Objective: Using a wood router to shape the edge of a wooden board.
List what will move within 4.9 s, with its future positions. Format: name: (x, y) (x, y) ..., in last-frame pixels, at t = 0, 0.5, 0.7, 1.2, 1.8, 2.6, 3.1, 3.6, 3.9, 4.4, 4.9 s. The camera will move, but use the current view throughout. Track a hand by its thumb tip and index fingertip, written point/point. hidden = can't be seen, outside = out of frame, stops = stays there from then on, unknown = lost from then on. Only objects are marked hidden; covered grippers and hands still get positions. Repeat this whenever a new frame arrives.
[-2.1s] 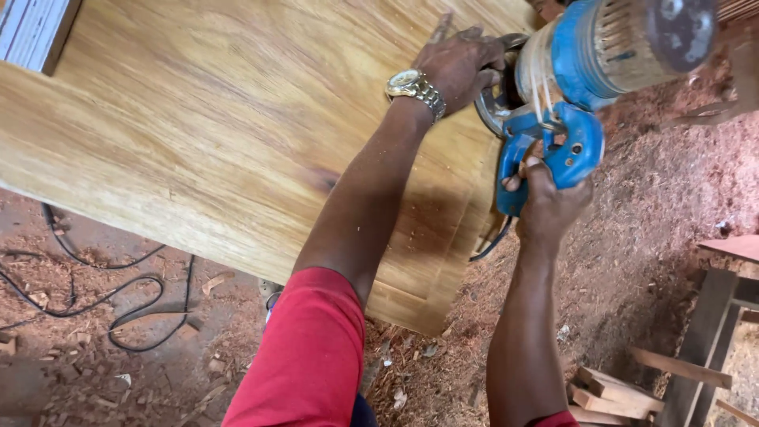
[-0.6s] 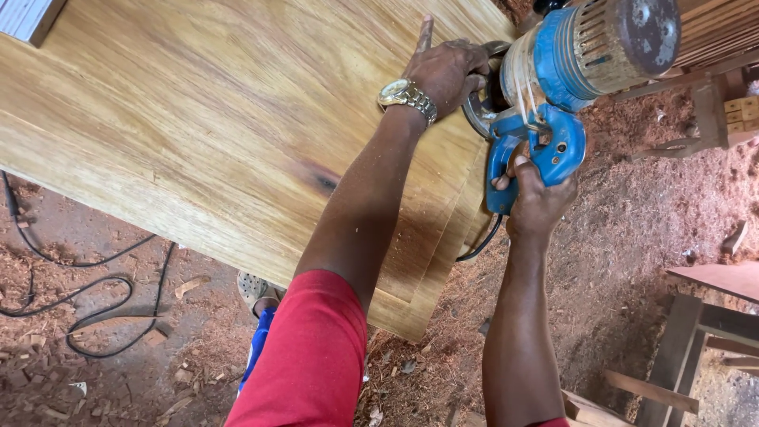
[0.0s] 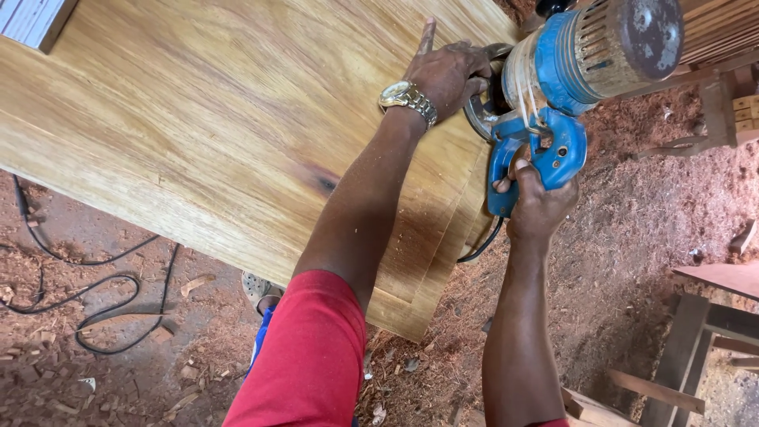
blue wood router: (560, 84) (700, 137) (693, 134) (573, 89) (560, 76) (561, 67) stops
left hand: (484, 84)/(483, 79) (439, 71)/(459, 22) (436, 70)/(460, 26) (478, 93)/(482, 47) (482, 81)/(486, 66) (481, 74)/(485, 67) (482, 73)/(486, 67) (480, 72)/(483, 65) (477, 74)/(483, 68) (478, 70)/(483, 65) (480, 71)/(486, 62)
right hand: (523, 161)/(527, 152) (646, 211)/(682, 185) (641, 209)/(679, 187) (541, 163)/(561, 144) (531, 150)/(554, 134) (527, 138)/(538, 131) (527, 141)/(539, 133) (525, 141)/(533, 133) (526, 144)/(535, 138) (528, 142)/(536, 133) (530, 141)/(541, 126)

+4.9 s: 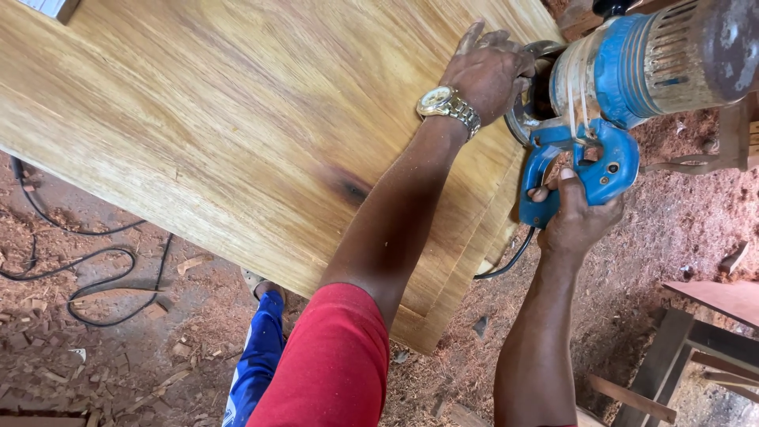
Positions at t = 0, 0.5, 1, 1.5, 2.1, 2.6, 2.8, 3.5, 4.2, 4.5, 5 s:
blue wood router: (615, 93) (618, 89) (619, 90) (623, 87) (623, 96) (687, 140) (676, 133) (642, 80) stops
left hand: (522, 82)/(528, 73) (524, 79)/(531, 70) (525, 80)/(530, 72) (530, 79)/(536, 60) (526, 81)/(540, 73) (489, 66)/(521, 41) (498, 75)/(522, 43) (567, 70)/(564, 47) (563, 68)/(561, 56) stops
right hand: (569, 169)/(583, 155) (571, 166)/(585, 153) (573, 166)/(590, 154) (575, 164)/(586, 155) (575, 169)/(593, 156) (632, 213)/(668, 197) (627, 198)/(658, 188) (598, 158)/(618, 149) (599, 148)/(612, 147) (597, 152)/(612, 147) (598, 149)/(615, 141)

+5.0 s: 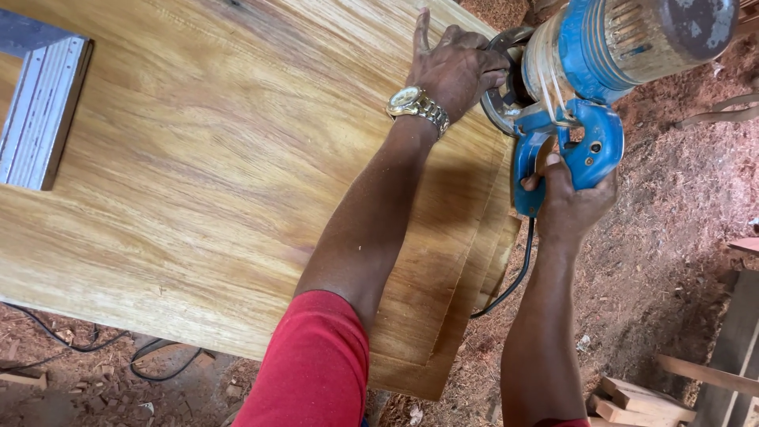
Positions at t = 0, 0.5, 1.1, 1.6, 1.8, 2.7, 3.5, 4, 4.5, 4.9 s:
blue wood router: (586, 72) (582, 78) (582, 82) (579, 84) (578, 84) (572, 88) (565, 92) (561, 92) stops
left hand: (502, 78)/(501, 65) (500, 81)/(500, 71) (501, 84)/(501, 75) (498, 87)/(498, 77) (497, 90)/(499, 79) (491, 94)/(492, 83) (486, 97)/(487, 86) (482, 99)/(485, 89) (477, 103)/(479, 91) (475, 103)/(477, 91)
right hand: (555, 156)/(572, 145) (552, 160)/(567, 149) (551, 163)/(566, 153) (547, 165)/(565, 155) (546, 164)/(564, 156) (540, 170)/(560, 156) (537, 179)/(555, 163) (531, 177)/(550, 168) (529, 184)/(546, 171) (526, 181)/(542, 172)

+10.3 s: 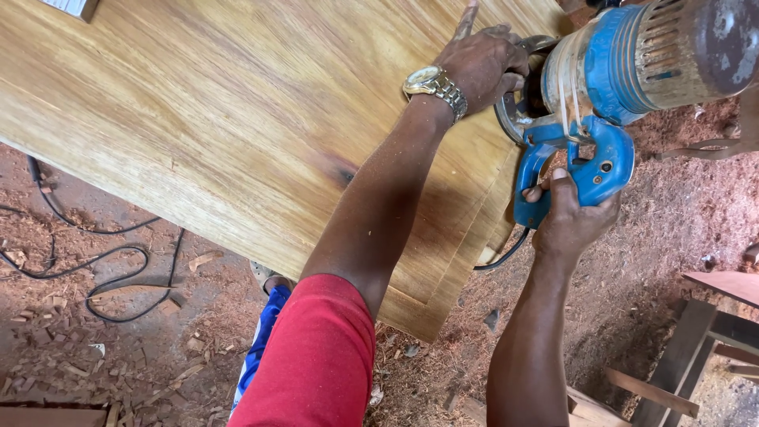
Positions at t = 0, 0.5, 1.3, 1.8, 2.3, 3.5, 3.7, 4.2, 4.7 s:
blue wood router: (607, 87) (606, 85) (613, 78) (621, 74) (627, 76) (623, 73) (621, 74) (621, 77) (621, 81)
left hand: (519, 81)/(523, 75) (517, 81)/(525, 71) (523, 74)/(528, 59) (525, 71)/(531, 56) (528, 72)/(534, 62) (524, 65)/(529, 56) (525, 66)/(528, 55) (524, 67)/(527, 58) (522, 68)/(528, 62)
right hand: (562, 170)/(579, 161) (560, 167)/(576, 159) (567, 161)/(588, 141) (569, 160)/(594, 139) (570, 168)/(584, 151) (567, 165)/(587, 146) (566, 165)/(585, 145) (566, 167)/(587, 149) (562, 175)/(575, 161)

